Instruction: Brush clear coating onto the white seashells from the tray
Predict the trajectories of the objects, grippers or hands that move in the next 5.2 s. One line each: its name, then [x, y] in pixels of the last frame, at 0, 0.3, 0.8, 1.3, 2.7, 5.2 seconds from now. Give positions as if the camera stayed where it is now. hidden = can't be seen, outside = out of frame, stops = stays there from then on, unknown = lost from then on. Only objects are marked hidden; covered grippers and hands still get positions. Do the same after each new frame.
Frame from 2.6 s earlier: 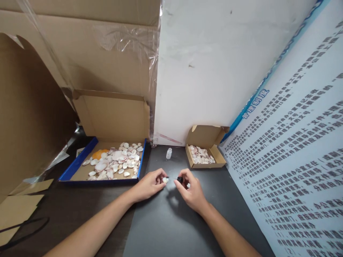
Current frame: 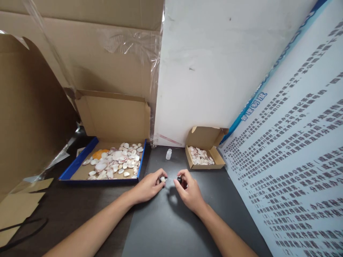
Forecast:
applicator brush with black cap: [175, 179] [174, 180] [174, 181] [176, 182] [171, 249] [171, 249]

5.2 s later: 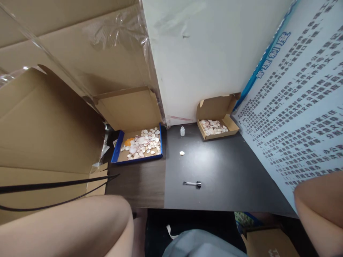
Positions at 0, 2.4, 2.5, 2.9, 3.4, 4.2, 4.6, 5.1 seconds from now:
applicator brush with black cap: [193, 184] [193, 184] [193, 184] [193, 188] [188, 152] [188, 149] [189, 148] [191, 147]

